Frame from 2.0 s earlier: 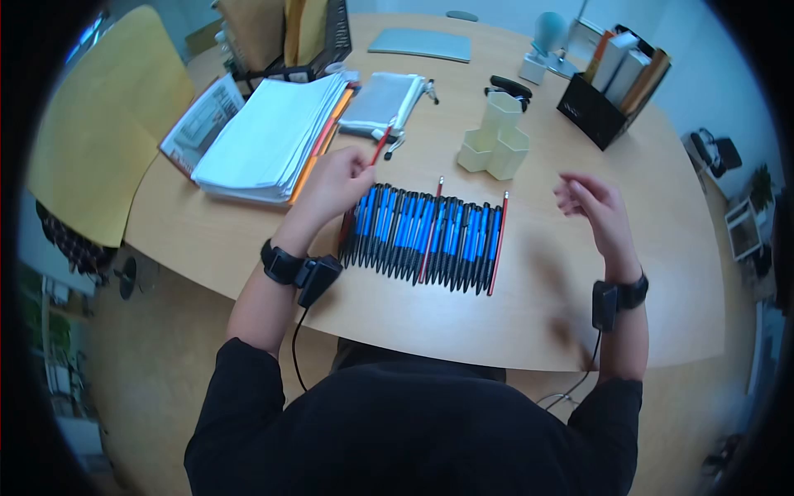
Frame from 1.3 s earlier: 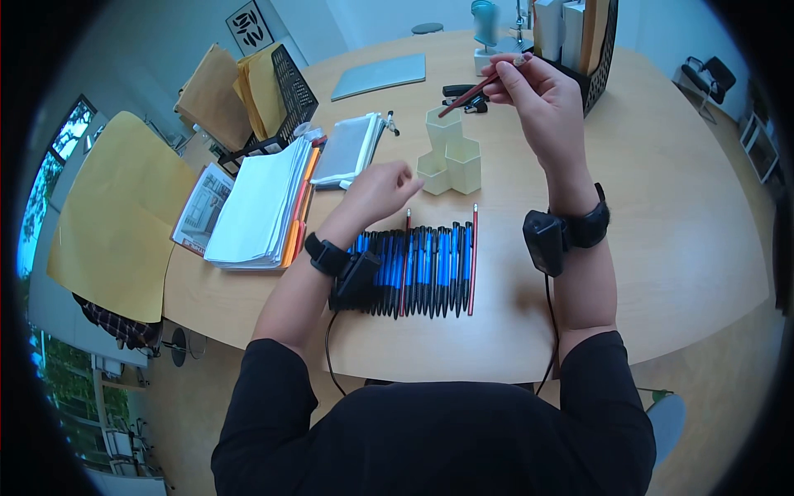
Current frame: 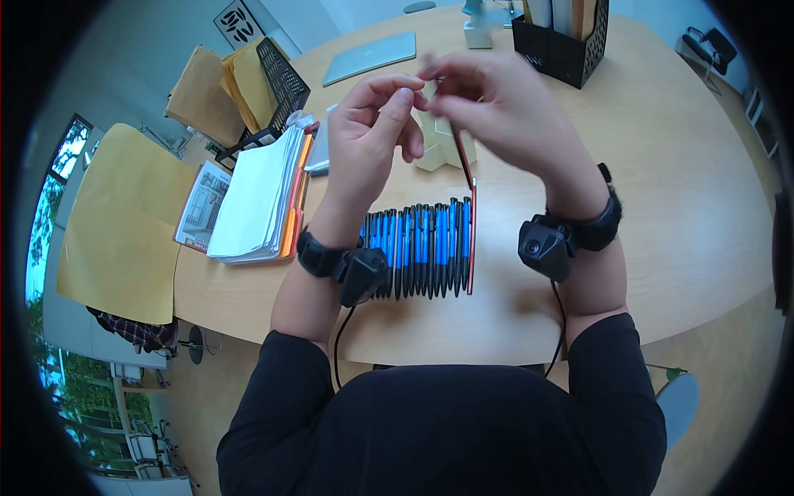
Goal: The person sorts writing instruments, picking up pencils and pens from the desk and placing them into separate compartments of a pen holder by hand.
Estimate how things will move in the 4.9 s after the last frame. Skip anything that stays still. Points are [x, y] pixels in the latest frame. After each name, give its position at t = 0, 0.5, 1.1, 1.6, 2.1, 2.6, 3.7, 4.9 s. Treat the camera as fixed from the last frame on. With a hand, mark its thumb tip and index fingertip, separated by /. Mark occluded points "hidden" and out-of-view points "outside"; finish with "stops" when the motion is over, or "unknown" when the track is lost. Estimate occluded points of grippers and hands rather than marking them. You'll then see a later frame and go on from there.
red pencil: [457, 136] [454, 59] [439, 77] stops
red pencil: [471, 242] [475, 238] [458, 189] [430, 125] [439, 79] stops
black pen: hidden [324, 248] [324, 248] [324, 248] [324, 248] [313, 254] [411, 98] [352, 154]
black pen: hidden [327, 254] [327, 254] [327, 254] [327, 254] [327, 254] [327, 254] [366, 199]
left hand: [404, 89]/[418, 84] [483, 190]/[466, 189] [426, 127]/[434, 142] [336, 208]/[347, 186] [317, 256]/[316, 262] [316, 262]/[309, 266] [319, 244]/[317, 244] [342, 220]/[339, 207]
right hand: [434, 101]/[420, 74] [469, 37]/[459, 38] [461, 56]/[449, 30] [407, 148]/[388, 135] [449, 73]/[441, 57] [443, 76]/[447, 38] [414, 81]/[408, 76] [358, 194]/[338, 172]

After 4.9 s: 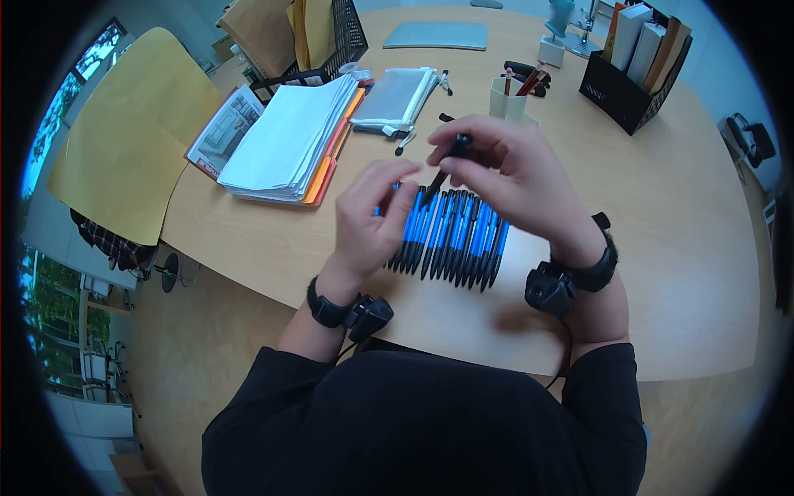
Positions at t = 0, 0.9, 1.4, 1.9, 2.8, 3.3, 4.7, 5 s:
black pen: [445, 170] [463, 117] stops
blue pen: hidden [365, 203] [462, 160] [541, 116] [527, 122] [520, 125] stops
blue pen: [375, 221] [375, 221] [374, 219] [372, 217] [484, 136] [540, 119] hidden hidden
black pen: [381, 222] [381, 222] [381, 222] [381, 222] [381, 222] [381, 222] [507, 108] [478, 106]
left hand: [415, 183]/[414, 169] [365, 215]/[356, 216] [421, 186]/[415, 163] [371, 223]/[362, 223] [402, 192]/[403, 179] [380, 215]/[369, 219] [384, 219]/[376, 221] [386, 226]/[378, 224]
right hand: [453, 162]/[437, 133] [497, 112]/[497, 87] [493, 134]/[475, 113] [555, 95]/[550, 86] [487, 119]/[475, 83] [547, 88]/[543, 73] [505, 102]/[502, 88] [498, 107]/[502, 76]

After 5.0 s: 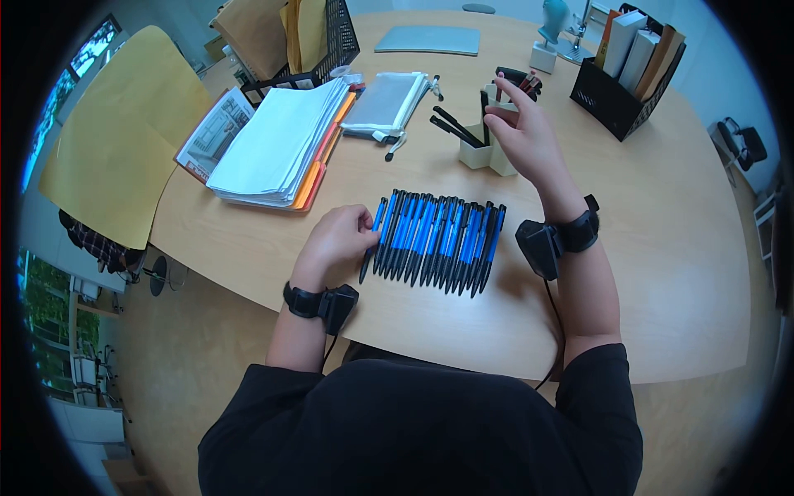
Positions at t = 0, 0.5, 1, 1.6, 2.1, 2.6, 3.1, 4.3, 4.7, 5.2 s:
blue pen: [372, 237] [391, 182] [496, 109] hidden hidden hidden hidden hidden hidden hidden
blue pen: [386, 232] [386, 232] [386, 232] [380, 226] [407, 200] [531, 106] hidden hidden hidden hidden
black pen: [392, 233] [392, 233] [392, 233] [392, 233] [392, 233] [392, 233] [389, 200] [449, 126] hidden hidden
blue pen: hidden hidden [399, 236] [399, 236] [399, 236] [399, 236] [399, 236] [395, 225] [412, 191] [534, 99]
left hand: [375, 233]/[368, 230] [383, 204]/[377, 197] [373, 205]/[371, 206] [372, 230]/[363, 234] [410, 220]/[410, 217] [393, 224]/[383, 226] [384, 224]/[372, 228] [391, 236]/[379, 236] [402, 215]/[401, 208] [407, 239]/[400, 232]
right hand: [490, 114]/[494, 83] [447, 152]/[437, 126] [508, 102]/[503, 80] [526, 102]/[527, 87] [410, 199]/[394, 172] [542, 87]/[542, 67] [522, 93]/[519, 78] [477, 127]/[470, 100] [401, 190]/[390, 162] [537, 87]/[544, 69]

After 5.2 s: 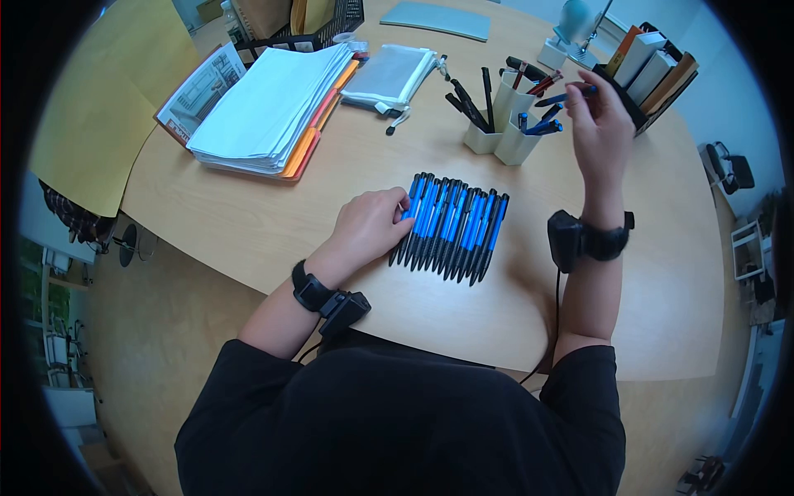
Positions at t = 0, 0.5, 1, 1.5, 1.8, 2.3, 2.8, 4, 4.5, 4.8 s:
blue pen: [406, 217] [390, 213] [425, 176] [572, 110] hidden hidden hidden hidden hidden hidden
blue pen: [412, 219] [412, 219] [407, 218] [403, 216] [400, 203] [421, 169] [562, 93] hidden hidden hidden
blue pen: [418, 221] [418, 221] [418, 221] [418, 221] [418, 221] [418, 221] [418, 221] [542, 100] hidden hidden
blue pen: hidden [426, 224] [426, 224] [426, 224] [426, 224] [426, 224] [426, 224] [426, 224] [420, 208] [410, 189]
left hand: [409, 220]/[401, 211] [390, 221]/[371, 224] [420, 203]/[417, 196] [405, 216]/[390, 218] [398, 214]/[383, 213] [408, 190]/[404, 182] [421, 215]/[416, 202] [421, 208]/[427, 197] [418, 224]/[414, 212] [409, 211]/[407, 188]
right hand: [571, 86]/[579, 71] [556, 95]/[558, 70] [417, 170]/[413, 140] [585, 85]/[592, 72] [567, 91]/[577, 73] [448, 146]/[448, 106] [580, 82]/[582, 68] [583, 84]/[573, 71] [573, 97]/[575, 75] [564, 127]/[563, 95]

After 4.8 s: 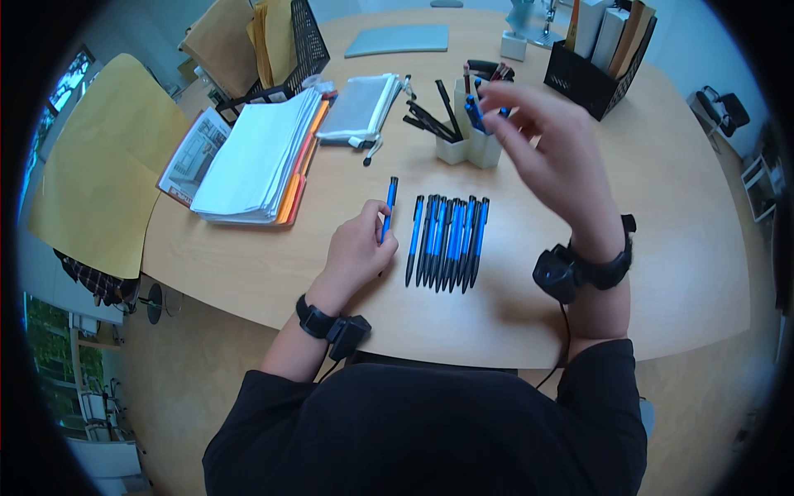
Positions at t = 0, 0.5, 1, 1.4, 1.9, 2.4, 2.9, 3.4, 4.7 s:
blue pen: [388, 213] [444, 191] [550, 75] hidden hidden hidden hidden hidden hidden
blue pen: [413, 241] [412, 238] [411, 236] [409, 243] [427, 182] [532, 75] hidden hidden hidden
black pen: [424, 241] [424, 241] [424, 241] [424, 241] [424, 241] [424, 241] [426, 196] [470, 124] [424, 184]
blue pen: [431, 241] [431, 241] [431, 241] [431, 241] [431, 241] [431, 241] [431, 241] [431, 241] [461, 174]
left hand: [390, 234]/[385, 213] [436, 225]/[433, 192] [417, 217]/[413, 209] [412, 241]/[399, 244] [424, 207]/[422, 201] [419, 230]/[414, 227] [421, 216]/[413, 216] [424, 214]/[421, 209] [425, 212]/[423, 197]
right hand: [492, 120]/[484, 90] [459, 175]/[444, 149] [587, 69]/[602, 50] [539, 81]/[537, 58] [434, 175]/[424, 146] [576, 71]/[583, 41] [512, 111]/[504, 82] [479, 127]/[478, 99] [442, 177]/[424, 145]

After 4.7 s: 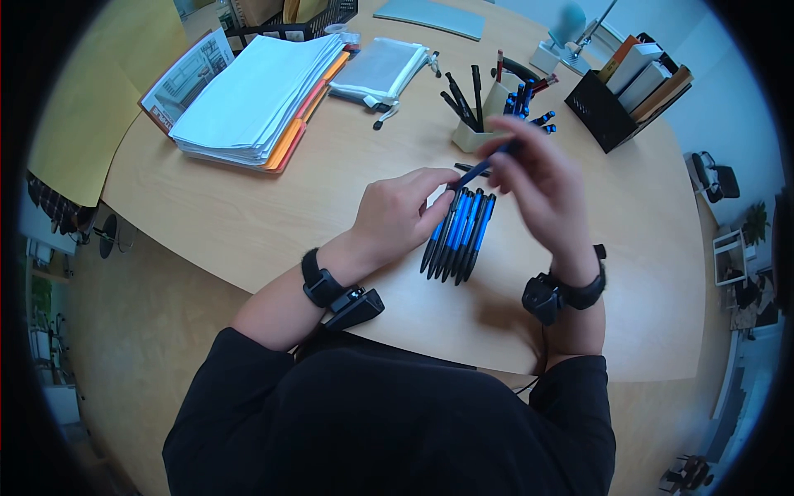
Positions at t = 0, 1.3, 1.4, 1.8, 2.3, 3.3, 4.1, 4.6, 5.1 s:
black pen: [469, 169] [495, 177] [512, 174] [491, 85] hidden hidden hidden hidden hidden
blue pen: [435, 229] [434, 205] [435, 204] [436, 203] [461, 165] [532, 120] hidden hidden hidden
black pen: [443, 233] [443, 233] [443, 233] [443, 233] [443, 233] [440, 238] [471, 175] [513, 104] [487, 102]
left hand: [451, 195]/[453, 180] [424, 218]/[411, 219] [426, 218]/[412, 219] [426, 219]/[413, 217] [449, 193]/[438, 190] [435, 228]/[422, 219] [455, 203]/[449, 191] [460, 223]/[457, 211] [443, 222]/[424, 223]
right hand: [490, 167]/[482, 129] [530, 195]/[530, 187] [543, 175]/[544, 168] [500, 78]/[505, 57] [497, 119]/[498, 96] [533, 130]/[546, 104] [480, 171]/[470, 136] [530, 96]/[531, 81] [501, 116]/[501, 83]

